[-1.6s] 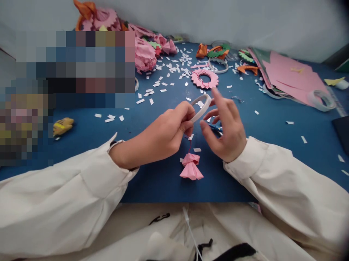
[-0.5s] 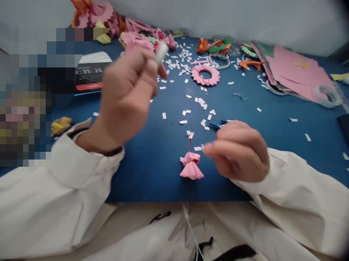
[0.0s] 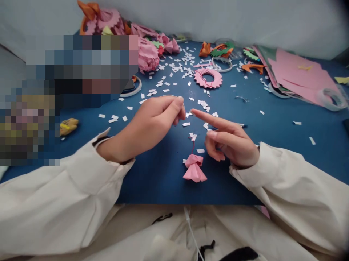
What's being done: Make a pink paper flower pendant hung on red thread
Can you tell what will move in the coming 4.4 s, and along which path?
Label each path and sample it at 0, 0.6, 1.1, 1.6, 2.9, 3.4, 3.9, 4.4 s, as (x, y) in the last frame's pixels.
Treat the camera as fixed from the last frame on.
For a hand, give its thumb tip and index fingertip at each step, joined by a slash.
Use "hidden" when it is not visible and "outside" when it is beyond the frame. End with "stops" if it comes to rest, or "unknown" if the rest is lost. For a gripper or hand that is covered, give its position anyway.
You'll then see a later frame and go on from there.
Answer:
thin white tape roll: (167, 88) (168, 108) stops
small piece of double-sided tape: (191, 111) (192, 112) (195, 112) (191, 114) (196, 114) (197, 116) (191, 114) (192, 113)
left hand: (184, 101)/(185, 121) (193, 115)/(198, 128) (192, 115)/(198, 127) (189, 119)/(196, 130) (200, 118)/(202, 129) (199, 119)/(198, 133) (193, 118)/(188, 134) (189, 114)/(190, 133)
right hand: (207, 133)/(190, 111) (212, 136)/(186, 113) (211, 131)/(187, 111) (208, 138)/(186, 113) (212, 130)/(188, 113) (210, 138)/(187, 116) (205, 142)/(190, 115) (209, 142)/(191, 113)

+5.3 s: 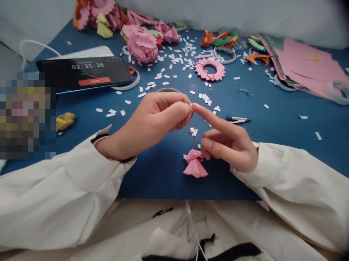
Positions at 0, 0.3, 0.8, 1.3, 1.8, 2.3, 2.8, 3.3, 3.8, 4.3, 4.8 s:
small piece of double-sided tape: (191, 106) (191, 105) (197, 121) (197, 121) (198, 125) (201, 122) (203, 120) (201, 117) (191, 116) (193, 111) (191, 119)
left hand: (189, 109)/(183, 127) (189, 112)/(185, 129) (194, 123)/(189, 138) (192, 123)/(187, 139) (194, 125)/(194, 141) (203, 132)/(206, 135) (201, 127)/(204, 130) (189, 117)/(184, 126) (182, 128)/(180, 129) (184, 144)/(185, 139) (189, 147)/(182, 148)
right hand: (204, 142)/(190, 106) (201, 144)/(190, 105) (211, 130)/(197, 115) (211, 130)/(198, 120) (210, 135)/(199, 127) (213, 136)/(200, 127) (220, 130)/(204, 122) (221, 129)/(206, 120) (207, 134)/(193, 117) (205, 135)/(196, 114) (207, 137)/(191, 121)

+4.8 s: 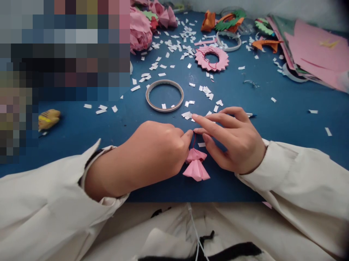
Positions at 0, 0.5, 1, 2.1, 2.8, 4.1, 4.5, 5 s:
pink paper flower on red thread: (196, 165) (196, 165) (198, 166) (205, 162) (206, 162) (205, 128) (203, 147) (205, 158)
small piece of double-sided tape: (191, 116) (194, 119) (189, 123) (195, 133) (194, 134) (215, 112) (215, 117) hidden
left hand: (189, 147)/(181, 147) (195, 151)/(188, 145) (187, 150)/(192, 139) (177, 150)/(194, 139) (180, 149)/(193, 140) (185, 125)/(213, 115) (186, 129)/(218, 123) (196, 142)/(232, 134)
right hand: (209, 135)/(190, 118) (213, 138)/(197, 121) (210, 140)/(195, 125) (210, 148)/(198, 135) (208, 148)/(196, 136) (219, 143)/(217, 116) (222, 146)/(214, 121) (219, 149)/(215, 130)

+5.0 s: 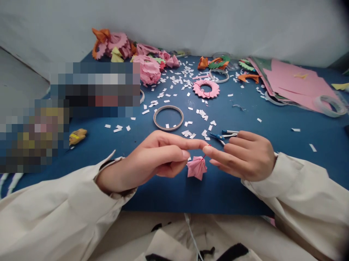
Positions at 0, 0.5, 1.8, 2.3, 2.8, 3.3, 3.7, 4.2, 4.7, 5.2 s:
thin white tape roll: (168, 118) (168, 118) (169, 119) (167, 120) (164, 124) (172, 138) (168, 143) (172, 141) stops
pink paper flower on red thread: (197, 167) (202, 152) (194, 160) (195, 153) (186, 145) (186, 155) (184, 169) (183, 173) (180, 178) (182, 170)
left hand: (189, 154)/(214, 149) (196, 172)/(220, 159) (174, 127)/(168, 123) (174, 126)/(173, 128) (180, 130)/(173, 135) (191, 155)/(185, 168) (194, 156)/(169, 171) (193, 160)/(192, 175) (193, 161)/(190, 177) (193, 149)/(185, 164)
right hand: (211, 162)/(203, 146) (210, 157)/(191, 164) (214, 165)/(204, 155) (209, 152)/(199, 142) (206, 155)/(195, 145) (206, 155)/(197, 145) (206, 156)/(196, 148) (204, 156)/(197, 147) (206, 150)/(199, 145) (205, 153)/(201, 146)

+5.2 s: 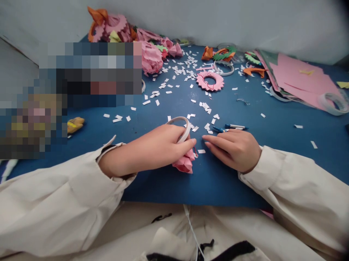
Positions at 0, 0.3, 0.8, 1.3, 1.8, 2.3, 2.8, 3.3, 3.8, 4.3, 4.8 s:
thin white tape roll: (177, 130) (177, 134) (178, 135) (184, 126) (193, 138) (196, 139) (203, 138) (199, 140) (193, 141) (196, 145) (175, 111)
pink paper flower on red thread: (185, 162) (177, 173) (170, 176) (171, 173) stops
small piece of double-sided tape: hidden hidden hidden hidden hidden hidden hidden hidden hidden (214, 160) (208, 155)
left hand: (197, 142)/(188, 157) (192, 154)/(185, 171) (193, 156)/(184, 160) (194, 142)/(181, 145) (206, 150)/(197, 158) (206, 153)/(196, 160) (208, 142)/(199, 161) (208, 154)/(195, 164) (205, 155)/(193, 161) (205, 162)/(195, 171) (193, 116)/(174, 131)
right hand: (208, 146)/(204, 140) (202, 162)/(200, 153) (203, 158)/(200, 152) (209, 153)/(203, 146) (211, 155)/(202, 135) (213, 163)/(200, 148) (228, 161)/(248, 125) (222, 154)/(217, 152) (216, 154)/(213, 154) (220, 159)/(214, 161) (216, 168)/(207, 160)

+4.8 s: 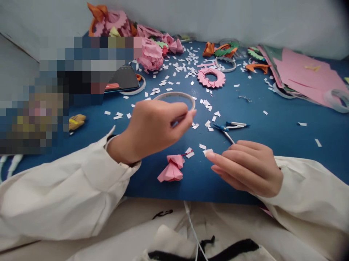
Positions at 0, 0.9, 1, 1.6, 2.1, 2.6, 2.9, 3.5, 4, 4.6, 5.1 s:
thin white tape roll: (174, 107) (173, 118) stops
pink paper flower on red thread: (172, 169) (172, 169) (172, 169) (172, 169) (172, 169) (172, 169) (172, 169) (172, 169) (171, 176) (171, 175) (185, 168)
small piece of double-sided tape: (208, 152) (206, 133) (205, 133) (206, 134) (205, 133) (205, 133) (205, 133) (197, 136) (200, 132) (201, 132) (207, 116)
left hand: (193, 113)/(174, 128) (205, 133)/(204, 147) (205, 133)/(203, 149) (204, 134)/(209, 146) (205, 137)/(206, 146) (204, 137)/(206, 149) (202, 135)/(206, 147) (175, 127)/(182, 128) (190, 151)/(184, 155) (191, 150)/(188, 157) (205, 148)/(201, 158)
right hand: (216, 165)/(207, 157) (226, 147)/(205, 133) (226, 148)/(204, 134) (228, 149)/(206, 132) (227, 148)/(205, 131) (228, 146)/(206, 132) (229, 145)/(206, 130) (213, 158)/(198, 139) (216, 153)/(200, 136) (217, 153)/(201, 136) (209, 148)/(209, 116)

